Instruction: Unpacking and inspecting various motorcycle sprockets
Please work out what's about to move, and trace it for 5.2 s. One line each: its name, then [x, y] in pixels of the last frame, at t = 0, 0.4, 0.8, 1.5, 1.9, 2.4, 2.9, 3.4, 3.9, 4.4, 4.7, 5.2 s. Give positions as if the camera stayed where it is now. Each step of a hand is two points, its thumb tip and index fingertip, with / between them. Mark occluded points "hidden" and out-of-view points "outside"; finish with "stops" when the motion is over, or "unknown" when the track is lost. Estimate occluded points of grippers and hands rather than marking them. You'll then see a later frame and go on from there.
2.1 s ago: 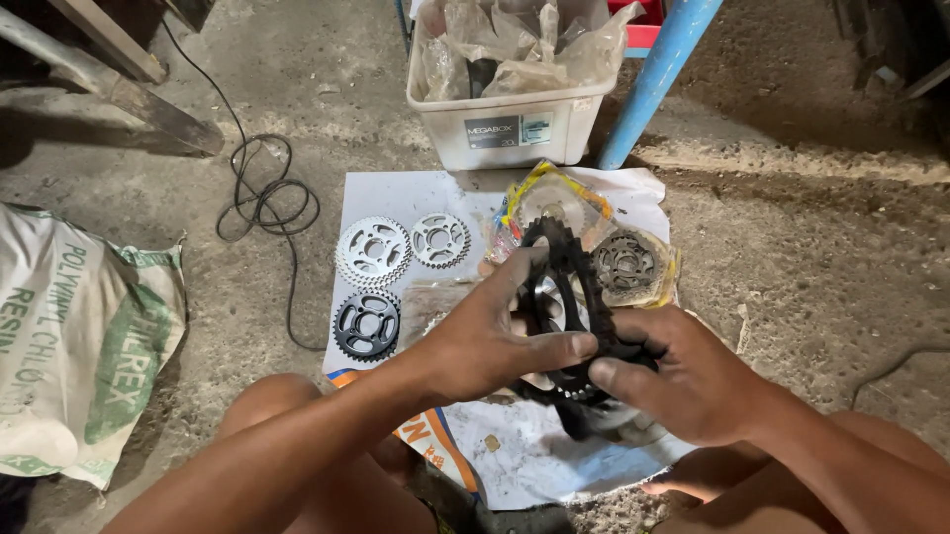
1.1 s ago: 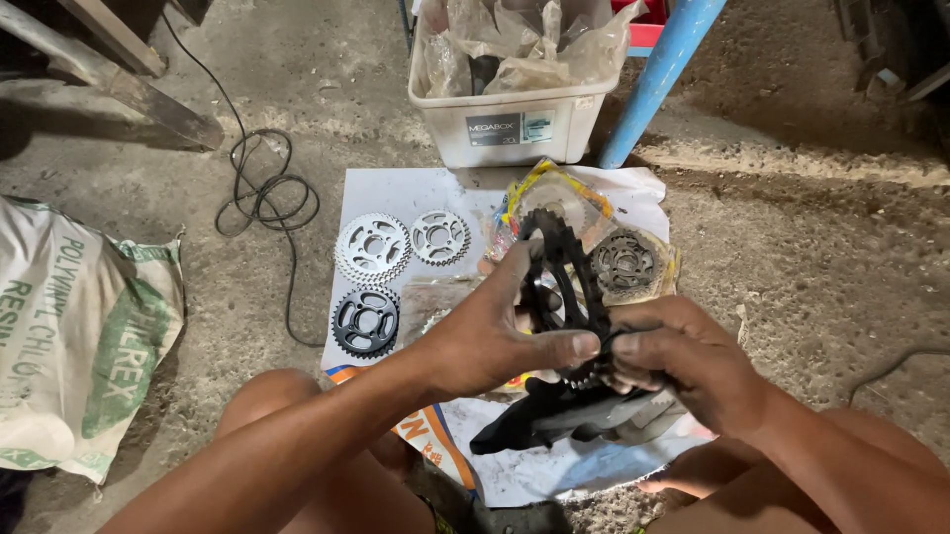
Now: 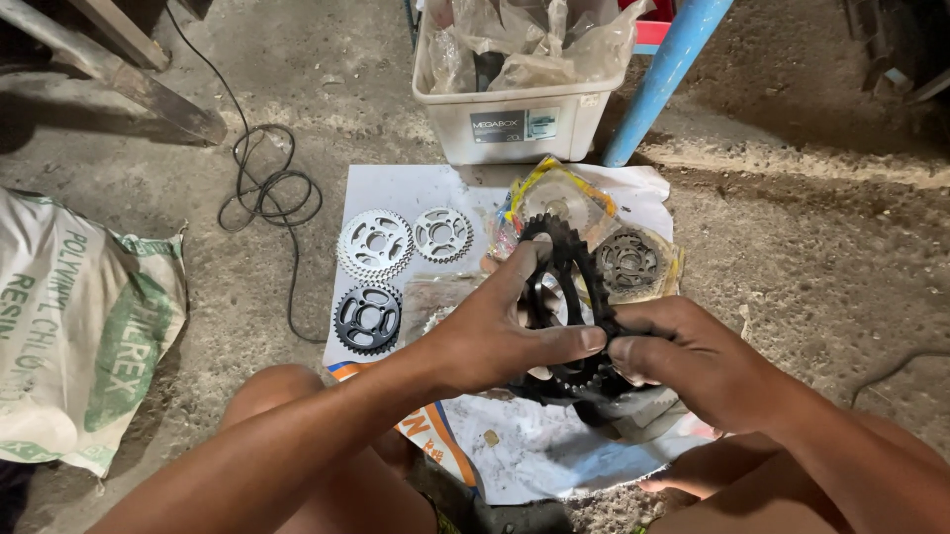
black sprocket: [567, 303] [567, 307] [568, 302] [560, 301] [553, 297] [553, 297] [557, 300] [558, 300] [554, 297] [549, 295] [547, 294] [548, 303]
dark cleaning rag: [597, 392] [570, 396] [565, 407] [616, 386] [609, 369] [609, 376] [602, 383] [606, 409] [603, 410] [609, 381] [611, 353] [598, 388]
left hand: [585, 344]/[549, 244] [588, 353]/[575, 253] [593, 346]/[566, 243] [583, 319]/[567, 247] [574, 307]/[565, 252] [584, 320]/[536, 244] [586, 325]/[562, 248] [590, 333]/[571, 271] [584, 329]/[563, 267] [581, 322]/[560, 256] [581, 314]/[560, 255] [569, 314]/[560, 271]
right hand: [623, 352]/[611, 378] [633, 355]/[612, 340] [629, 331]/[636, 379] [630, 321]/[622, 316] [612, 329]/[613, 306] [613, 333]/[612, 321] [618, 326]/[610, 315] [619, 338]/[592, 298] [613, 336]/[599, 342] [626, 295]/[611, 261] [607, 316]/[602, 301] [604, 321]/[602, 290]

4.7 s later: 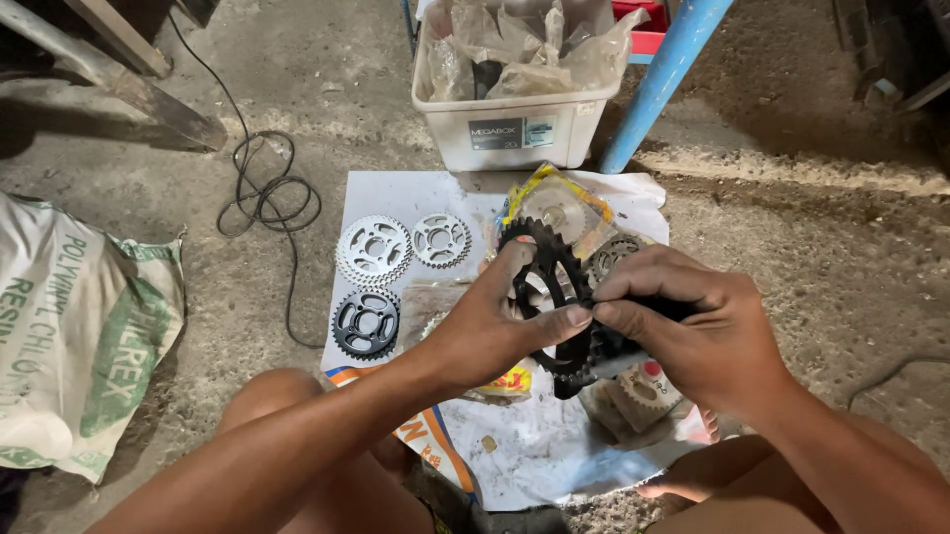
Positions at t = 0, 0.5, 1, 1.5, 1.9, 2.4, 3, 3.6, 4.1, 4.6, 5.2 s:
black sprocket: [546, 297] [547, 306] [549, 305] [544, 295] [550, 300] [566, 320] [557, 313] [569, 327] [568, 333] [561, 331] [566, 337]
dark cleaning rag: [609, 356] [596, 390] [598, 395] [592, 376] [610, 410] [603, 411] [629, 376] [622, 403] [634, 382] [633, 362] [616, 398]
left hand: [580, 317]/[559, 258] [567, 317]/[558, 275] [569, 309]/[563, 270] [562, 298]/[558, 260] [572, 313]/[567, 272] [592, 342]/[578, 299] [580, 315]/[579, 287] [594, 347]/[589, 308] [580, 320]/[579, 315] [578, 309]/[575, 297] [583, 329]/[570, 332]
right hand: [605, 319]/[600, 304] [602, 324]/[600, 293] [599, 311]/[584, 298] [616, 312]/[598, 310] [604, 326]/[595, 319] [625, 334]/[618, 337] [626, 335]/[639, 329] [621, 345]/[628, 354] [641, 312]/[635, 321] [615, 344]/[615, 337] [610, 340]/[588, 358]

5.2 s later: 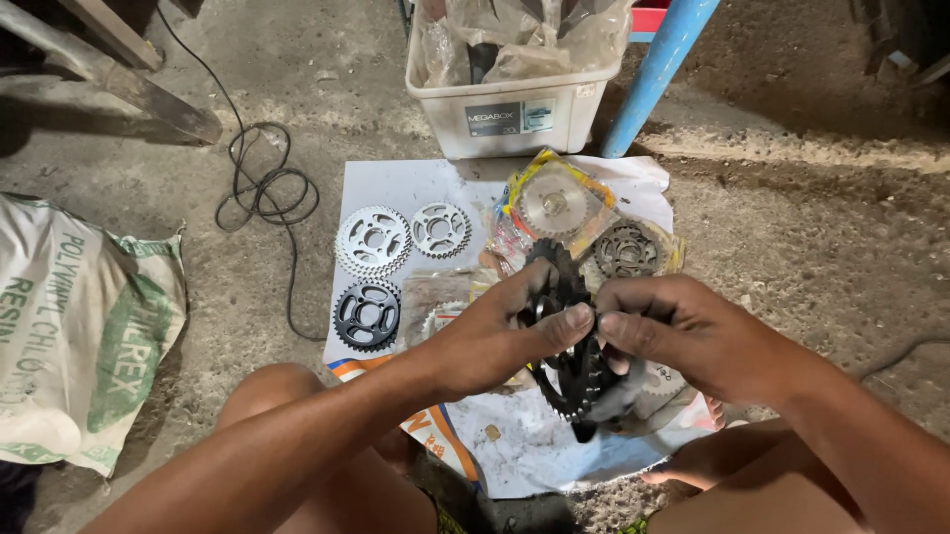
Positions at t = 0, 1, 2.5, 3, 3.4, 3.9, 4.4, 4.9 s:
dark cleaning rag: [616, 389] [635, 356] [630, 337] [598, 387] [573, 387] [595, 374] [611, 399] [588, 392]
left hand: [581, 319]/[569, 322] [593, 348]/[598, 318] [584, 328]/[571, 322] [592, 344]/[583, 326] [590, 340]/[581, 325] [587, 341]/[571, 316] [589, 340]/[572, 310] [587, 346]/[574, 305]
right hand: [609, 329]/[588, 348] [661, 291]/[636, 287] [612, 344]/[610, 332] [622, 346]/[625, 350] [624, 342]/[606, 359] [612, 341]/[619, 356] [617, 338]/[609, 368] [608, 347]/[608, 377]

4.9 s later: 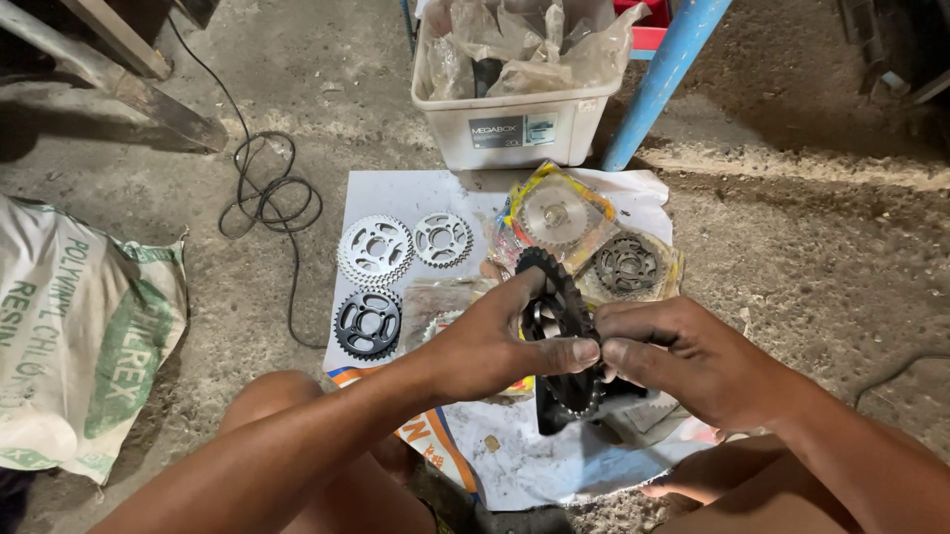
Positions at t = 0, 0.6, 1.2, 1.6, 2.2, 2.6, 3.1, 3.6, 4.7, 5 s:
black sprocket: [560, 332] [561, 329] [542, 304] [538, 302] [537, 296] [540, 289] [534, 286] [539, 291] [557, 310] [566, 321]
dark cleaning rag: [586, 400] [598, 413] [595, 375] [588, 378] [595, 385] [586, 387] [602, 383] [596, 373] [588, 393] [592, 400]
left hand: [586, 355]/[573, 314] [577, 328]/[574, 314] [542, 266]/[575, 274] [545, 269]/[547, 308] [563, 284]/[544, 318] [571, 333]/[575, 246] [553, 307]/[560, 235] [557, 315]/[567, 234] [584, 336]/[584, 255] [581, 354]/[597, 269]
right hand: [607, 356]/[607, 386] [606, 352]/[563, 342] [601, 334]/[573, 320] [607, 329]/[598, 316] [591, 345]/[585, 328] [603, 332]/[599, 322] [616, 331]/[610, 317] [612, 334]/[610, 320] [614, 345]/[602, 317] [616, 353]/[610, 351]

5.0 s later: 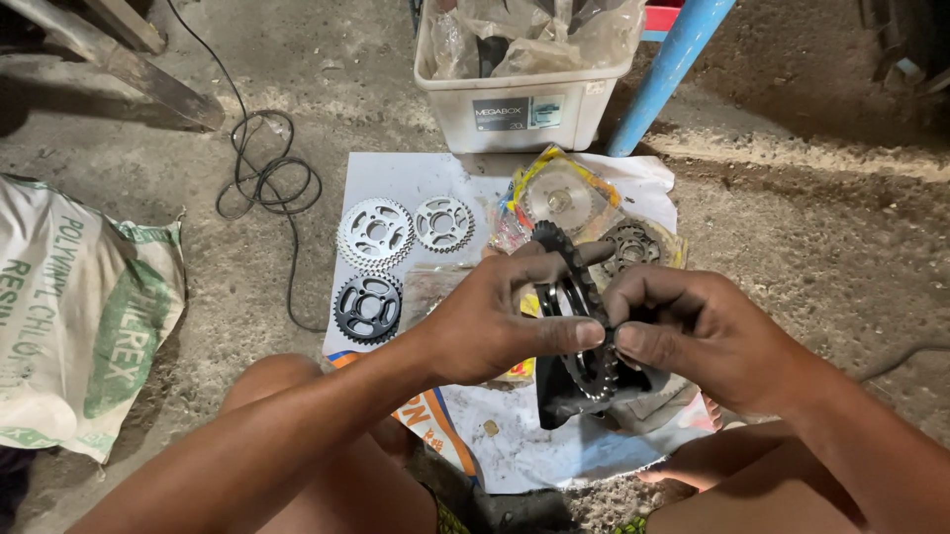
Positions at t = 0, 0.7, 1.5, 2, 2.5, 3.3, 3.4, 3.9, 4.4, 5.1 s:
dark cleaning rag: [598, 390] [599, 406] [594, 413] [630, 355] [620, 375] [645, 336] [643, 333] [596, 368] [599, 404] [581, 417]
left hand: [590, 344]/[607, 257] [595, 350]/[610, 268] [601, 358]/[610, 268] [583, 305]/[602, 305] [600, 326]/[598, 312] [588, 322]/[598, 271] [592, 322]/[572, 330] [600, 332]/[606, 311] [603, 357]/[624, 284] [603, 369]/[624, 279]
right hand: [624, 343]/[617, 342] [628, 347]/[626, 353] [611, 318]/[606, 330] [636, 304]/[630, 298] [622, 341]/[627, 332] [617, 341]/[615, 322] [616, 341]/[613, 323] [632, 331]/[611, 345] [628, 352]/[652, 382] [628, 353]/[639, 389]

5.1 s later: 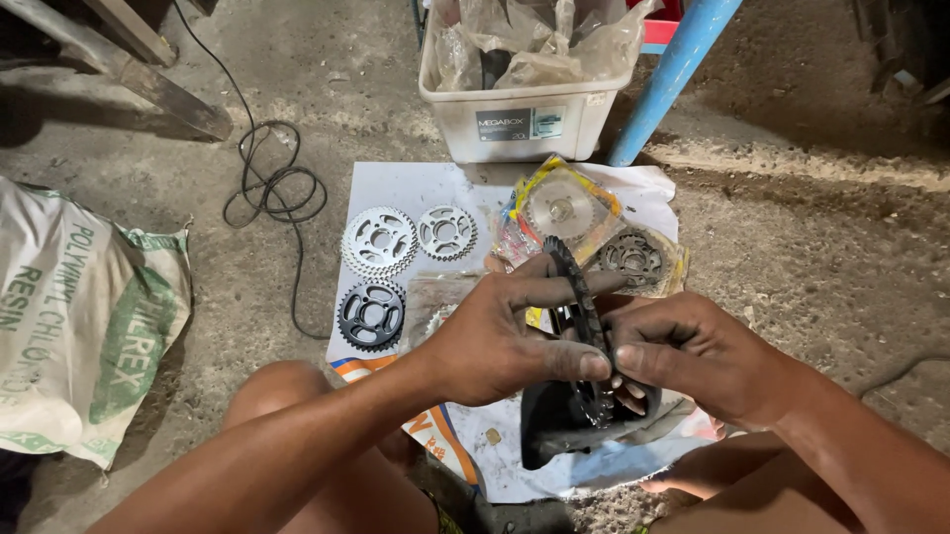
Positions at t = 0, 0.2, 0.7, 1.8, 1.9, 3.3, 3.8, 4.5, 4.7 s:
dark cleaning rag: [579, 424] [578, 419] [622, 342] [633, 345] [633, 345] [620, 368] [614, 428] [621, 418] [617, 432]
left hand: [599, 376]/[620, 288] [606, 375]/[627, 288] [580, 329]/[614, 289] [597, 348]/[613, 292] [598, 345]/[614, 291] [594, 348]/[611, 310] [588, 376]/[619, 307] [598, 395]/[639, 321] [598, 400]/[634, 333]
right hand: [624, 360]/[637, 396] [620, 357]/[631, 376] [633, 312]/[627, 342] [626, 349]/[630, 362] [625, 347]/[635, 362] [621, 358]/[620, 357] [622, 369]/[584, 312] [621, 377]/[599, 373] [617, 371]/[624, 388]

